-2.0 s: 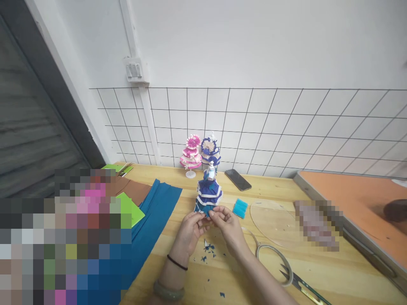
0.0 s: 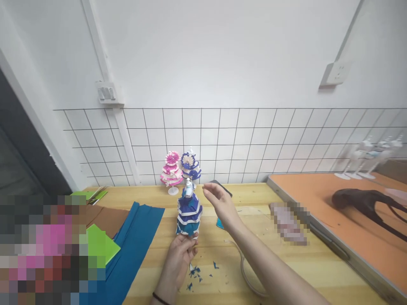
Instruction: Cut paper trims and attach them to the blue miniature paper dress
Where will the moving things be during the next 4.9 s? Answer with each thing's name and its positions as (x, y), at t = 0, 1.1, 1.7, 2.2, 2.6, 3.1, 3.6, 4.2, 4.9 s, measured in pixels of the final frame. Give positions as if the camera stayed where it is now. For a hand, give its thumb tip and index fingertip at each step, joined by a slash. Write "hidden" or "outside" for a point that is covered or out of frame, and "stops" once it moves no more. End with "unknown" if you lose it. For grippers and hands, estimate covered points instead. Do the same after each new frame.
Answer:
thin roll of white tape: (257, 275) (257, 275) (257, 275) (257, 275) (257, 275) (256, 273) (260, 285) (256, 285) (255, 283)
left hand: (197, 240)/(194, 233) (192, 232)/(189, 231) (182, 235)/(179, 230) (182, 234)/(178, 238) (204, 239)/(198, 253) (218, 246)/(220, 265) (241, 269)/(239, 283) (240, 278)/(240, 277) (241, 276)/(241, 279)
right hand: (205, 191)/(204, 188) (188, 182)/(189, 184) (185, 184)/(184, 183) (208, 193)/(206, 182) (250, 246)/(256, 259) (241, 249)/(237, 254) (246, 271)/(239, 272) (244, 262)/(240, 246) (246, 273)/(239, 274)

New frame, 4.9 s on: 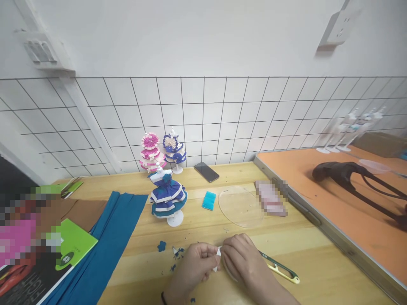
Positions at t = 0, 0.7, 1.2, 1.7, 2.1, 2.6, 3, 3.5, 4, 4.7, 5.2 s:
thin roll of white tape: (235, 262) (236, 261) (234, 265) (235, 266) (236, 269) (236, 271) (236, 272) (236, 271) (237, 273) (236, 271) (237, 275)
yellow thread snips with black blades: (279, 268) (279, 268) (279, 268) (279, 268) (279, 268) (279, 268) (279, 268) (267, 263) (247, 264) (240, 259) (238, 258)
small white strip of tape: (218, 254) (223, 258) (219, 265) stops
left hand: (222, 256)/(222, 258) (221, 258)/(216, 252) (219, 256)/(210, 236) (221, 257)/(218, 249) (222, 254)/(218, 255) (219, 253)/(218, 255) (218, 250)/(216, 251) (218, 248)/(216, 252) (219, 249)/(216, 251) (219, 251)/(218, 252) (220, 247)/(215, 249)
right hand: (227, 254)/(220, 255) (229, 245)/(226, 254) (222, 255)/(218, 261) (223, 254)/(220, 261) (225, 253)/(221, 260) (227, 247)/(220, 254) (231, 250)/(224, 254) (274, 269)/(265, 270) (239, 260)/(241, 276) (234, 257)/(236, 267) (233, 255)/(235, 269)

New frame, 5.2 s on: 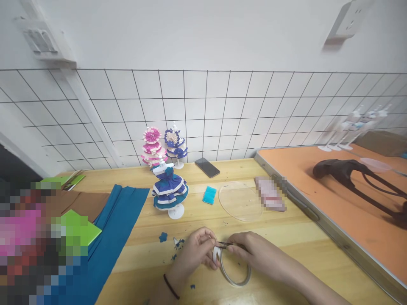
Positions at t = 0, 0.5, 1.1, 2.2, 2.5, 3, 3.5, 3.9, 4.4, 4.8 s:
thin roll of white tape: (235, 263) (236, 268) (237, 271) (234, 266) (236, 264) (242, 254) hidden hidden hidden (242, 251)
yellow thread snips with black blades: (237, 248) (237, 249) (237, 251) (278, 252) stops
small white strip of tape: (216, 253) (217, 255) (218, 256) (217, 255) (215, 253) (213, 241) (215, 241) (216, 240) hidden hidden
left hand: (219, 238)/(215, 240) (219, 239)/(216, 241) (220, 241)/(217, 243) (218, 236)/(214, 239) (215, 234)/(212, 237) (215, 236)/(213, 238) (216, 241)/(217, 244) (217, 238)/(216, 245) (217, 236)/(218, 250) (217, 236)/(218, 251)
right hand: (232, 246)/(233, 258) (231, 245)/(236, 261) (230, 245)/(238, 262) (251, 267)/(250, 257) (234, 283)/(236, 290) (239, 260)/(232, 259) (223, 244)/(214, 239) (224, 246)/(214, 238) (227, 246)/(216, 237) (225, 247)/(215, 245)

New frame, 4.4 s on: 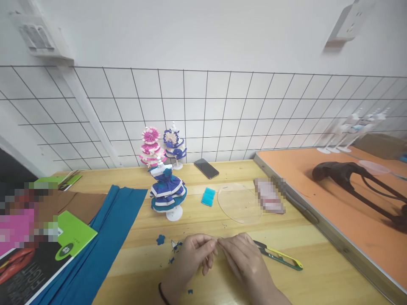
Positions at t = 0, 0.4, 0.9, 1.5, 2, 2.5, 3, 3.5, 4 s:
left hand: (216, 240)/(217, 254) (216, 240)/(217, 255) (217, 243)/(214, 252) (217, 242)/(219, 258) (217, 240)/(221, 266) (215, 239)/(223, 269) (214, 238)/(224, 273) (210, 233)/(224, 271) (200, 226)/(220, 249)
right hand: (226, 250)/(215, 241) (224, 251)/(214, 249) (219, 252)/(206, 246) (219, 253)/(210, 249) (219, 248)/(217, 253) (219, 248)/(219, 255) (216, 251)/(220, 258) (219, 247)/(218, 257) (222, 253)/(220, 255)

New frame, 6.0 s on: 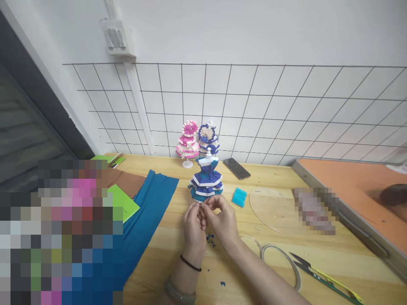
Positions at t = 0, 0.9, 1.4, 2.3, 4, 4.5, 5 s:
blue and teal miniature paper dress on a white stand: (206, 183) (206, 183) (206, 182) (206, 182) (202, 209) (211, 190) (214, 186)
right hand: (206, 204)/(208, 206) (204, 203)/(211, 206) (207, 206)/(206, 207) (209, 206)/(205, 200) (216, 221)/(209, 214) (210, 211)/(204, 205) (212, 208)/(205, 210)

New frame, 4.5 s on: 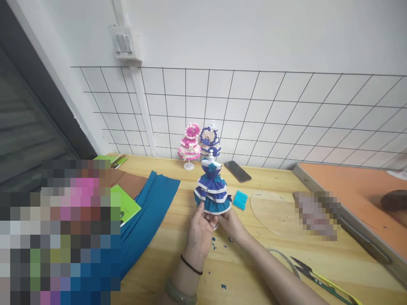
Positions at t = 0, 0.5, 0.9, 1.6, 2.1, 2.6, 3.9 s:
small teal paper flower: hidden hidden hidden hidden hidden (197, 227) (224, 220)
left hand: (203, 203)/(206, 201) (210, 206)/(209, 205) (214, 207)/(211, 200) (203, 203)/(207, 200) (194, 199)/(202, 200) (176, 200)/(183, 202) (228, 221)/(223, 226)
right hand: (211, 212)/(205, 206) (213, 209)/(206, 211) (213, 209)/(207, 211) (214, 206)/(209, 201) (221, 212)/(217, 211) (217, 225)/(214, 232) (227, 223)/(227, 228)

